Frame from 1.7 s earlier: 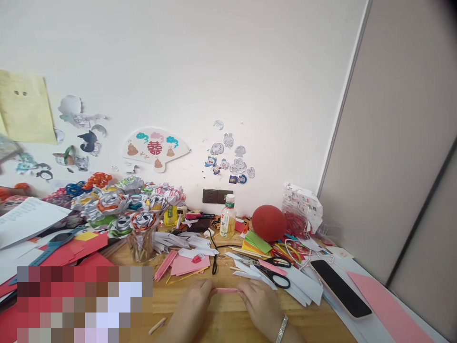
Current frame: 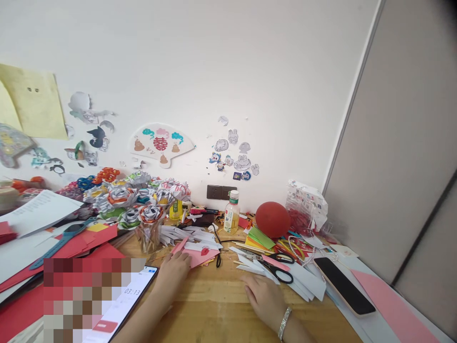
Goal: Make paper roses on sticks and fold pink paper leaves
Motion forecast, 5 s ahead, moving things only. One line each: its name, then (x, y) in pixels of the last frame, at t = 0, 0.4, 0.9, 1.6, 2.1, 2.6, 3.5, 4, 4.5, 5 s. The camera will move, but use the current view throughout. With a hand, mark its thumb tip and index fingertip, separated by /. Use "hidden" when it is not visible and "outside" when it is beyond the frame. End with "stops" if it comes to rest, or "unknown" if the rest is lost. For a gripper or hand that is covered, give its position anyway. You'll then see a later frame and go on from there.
small pink paper sheet: (199, 256) (200, 253) (230, 277) (233, 297) (235, 309) (234, 297) (233, 299) (233, 298) (233, 298) (236, 300)
left hand: (183, 263)/(189, 266) (187, 262)/(190, 268) (214, 279)/(213, 286) (229, 302)/(230, 303) (223, 312)/(222, 315) (229, 321)/(239, 311) (232, 325)/(239, 307) (228, 326)/(239, 304) (226, 326)/(239, 305) (230, 324)/(237, 308)
right hand: (249, 286)/(239, 283) (249, 287)/(240, 285) (246, 285)/(239, 272) (238, 294)/(243, 304) (234, 317)/(238, 318) (237, 298)/(234, 300) (241, 295)/(238, 301) (242, 296)/(238, 298) (241, 293)/(238, 297) (247, 297)/(243, 279)

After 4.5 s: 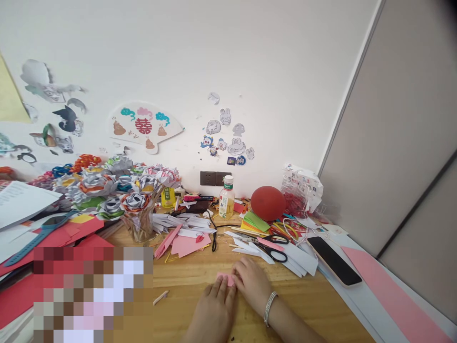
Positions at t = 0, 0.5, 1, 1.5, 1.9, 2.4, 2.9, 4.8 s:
left hand: (223, 303)/(234, 284) (226, 302)/(233, 287) (231, 305)/(232, 286) (223, 308)/(232, 281) (229, 309)/(227, 276) (232, 308)/(219, 272) (222, 288)/(216, 255) (222, 297)/(221, 299)
right hand: (236, 274)/(233, 277) (242, 277)/(238, 261) (245, 294)/(243, 263) (242, 289)/(242, 263) (240, 289)/(241, 263) (241, 289)/(241, 264) (237, 285)/(239, 265) (234, 287)/(233, 287)

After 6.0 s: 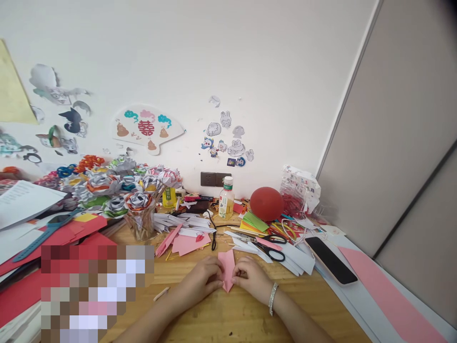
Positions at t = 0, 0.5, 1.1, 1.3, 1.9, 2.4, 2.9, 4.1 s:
left hand: (224, 283)/(222, 287) (223, 281)/(222, 283) (225, 277)/(223, 280) (224, 278)/(223, 281) (224, 278)/(223, 280) (223, 278)/(222, 280) (209, 268)/(224, 263) (225, 284)/(220, 295)
right hand: (232, 281)/(233, 281) (231, 281)/(233, 280) (233, 275)/(233, 279) (232, 291)/(225, 293) (238, 297)/(227, 295) (232, 299)/(226, 295) (239, 288)/(238, 289) (236, 284)/(229, 275)

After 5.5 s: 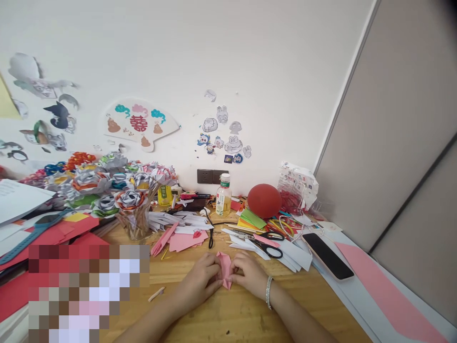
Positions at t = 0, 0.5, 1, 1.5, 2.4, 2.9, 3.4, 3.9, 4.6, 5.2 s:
left hand: (223, 278)/(220, 284) (221, 277)/(220, 281) (221, 274)/(218, 279) (221, 281)/(219, 283) (220, 284)/(216, 285) (220, 279)/(216, 282) (218, 279)/(214, 282) (217, 279)/(214, 279) (208, 264)/(213, 255) (214, 271)/(214, 276)
right hand: (224, 281)/(230, 278) (231, 275)/(229, 275) (229, 272)/(231, 275) (226, 282)/(228, 279) (224, 285)/(227, 282) (223, 281)/(227, 279) (225, 295)/(220, 292) (233, 287)/(225, 286) (227, 297)/(224, 297) (233, 282)/(234, 275)

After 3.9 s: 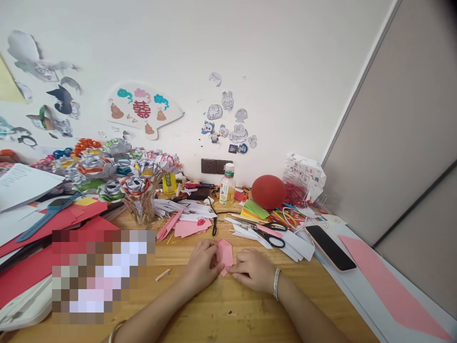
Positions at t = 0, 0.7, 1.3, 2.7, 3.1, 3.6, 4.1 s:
left hand: (220, 264)/(217, 263) (212, 250)/(217, 242) (217, 256)/(217, 261) (217, 255)/(217, 260) (215, 254)/(215, 259) (215, 260)/(223, 257) (206, 264)/(216, 259)
right hand: (235, 272)/(228, 271) (230, 281)/(226, 280) (235, 267)/(236, 261) (238, 255)/(239, 256) (240, 253)/(240, 257) (239, 252)/(241, 256) (240, 252)/(242, 253)

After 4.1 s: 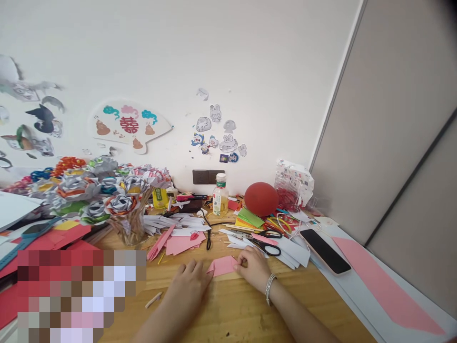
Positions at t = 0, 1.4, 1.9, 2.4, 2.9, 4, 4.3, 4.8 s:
small pink paper sheet: (224, 266) (220, 263) (221, 278) (220, 275) (220, 273) stops
left hand: (201, 283)/(212, 276) (215, 270)/(220, 254) (213, 277)/(221, 265) (207, 281)/(207, 285) (205, 276)/(207, 283) (206, 271)/(206, 277) (210, 276)/(214, 278) (204, 280)/(209, 282)
right hand: (236, 266)/(238, 267) (229, 265)/(226, 275) (235, 272)/(226, 271) (231, 278)/(229, 275) (231, 275)/(231, 277) (231, 268)/(233, 275) (231, 268)/(233, 274) (234, 268)/(235, 271)

